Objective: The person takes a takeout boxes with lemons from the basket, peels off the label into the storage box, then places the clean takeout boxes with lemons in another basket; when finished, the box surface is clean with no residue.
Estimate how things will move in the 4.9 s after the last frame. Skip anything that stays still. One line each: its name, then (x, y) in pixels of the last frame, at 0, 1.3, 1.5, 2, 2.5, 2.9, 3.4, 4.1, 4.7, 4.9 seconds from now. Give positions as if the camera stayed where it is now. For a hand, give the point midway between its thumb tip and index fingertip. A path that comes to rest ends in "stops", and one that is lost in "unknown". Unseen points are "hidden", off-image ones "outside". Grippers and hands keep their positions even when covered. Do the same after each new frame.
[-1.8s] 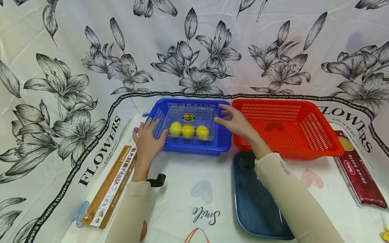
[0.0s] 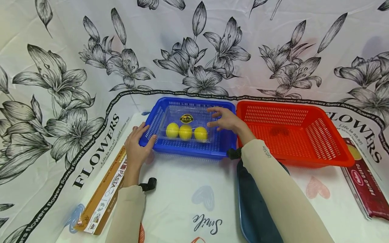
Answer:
clear plastic takeout box with lemons: (187, 124) (186, 124) (185, 124) (186, 123) (190, 121) (192, 119) (198, 117) (206, 127) (211, 139) (210, 147)
round black and gold label: (187, 118) (185, 119) (184, 119) (185, 118) (189, 117) (190, 114) (197, 110) (206, 120) (210, 133) (209, 141)
right hand: (203, 118) (200, 118) (199, 118) (200, 116) (204, 113) (207, 110) (216, 109) (231, 119) (238, 132) (237, 139)

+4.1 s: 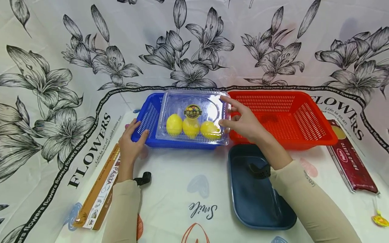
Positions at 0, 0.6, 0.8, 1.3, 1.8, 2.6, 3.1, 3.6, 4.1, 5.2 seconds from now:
clear plastic takeout box with lemons: (193, 118) (197, 129) (196, 136) (193, 158) (193, 173) (191, 176) stops
round black and gold label: (193, 111) (196, 123) (195, 131) (191, 156) (189, 170) stops
right hand: (217, 109) (223, 120) (222, 128) (217, 150) (213, 165) (211, 170) (209, 171) (214, 161) (218, 148) (192, 161)

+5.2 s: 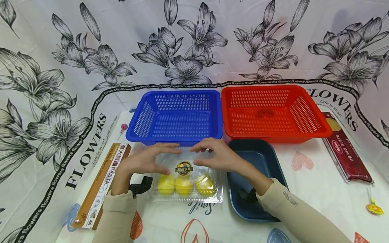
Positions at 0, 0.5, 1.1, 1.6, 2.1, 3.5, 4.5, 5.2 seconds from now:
round black and gold label: (184, 168) (184, 168) (183, 169) (183, 168) (185, 170) (237, 156) (239, 162) (239, 164)
right hand: (188, 158) (178, 166) (178, 168) (179, 169) (178, 167) (235, 153) (236, 159) (237, 158)

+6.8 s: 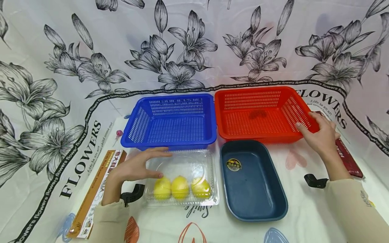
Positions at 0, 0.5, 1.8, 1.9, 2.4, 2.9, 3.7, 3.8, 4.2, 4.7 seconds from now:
clear plastic takeout box with lemons: (181, 178) (181, 178) (180, 179) (180, 180) (182, 173) (201, 147) (234, 116) (236, 115) (248, 107) (254, 104)
left hand: (163, 166) (157, 165) (151, 168) (149, 168) (148, 159) (167, 132) (202, 102) (206, 100) (219, 95) (229, 93)

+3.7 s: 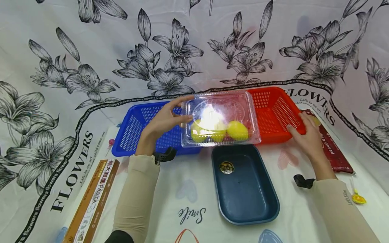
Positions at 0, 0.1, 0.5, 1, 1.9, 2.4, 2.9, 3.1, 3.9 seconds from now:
clear plastic takeout box with lemons: (220, 119) (222, 118) (234, 110) (241, 107) (250, 108) (254, 110) (256, 111) stops
left hand: (189, 107) (192, 104) (206, 99) (216, 96) (229, 97) (233, 101) stops

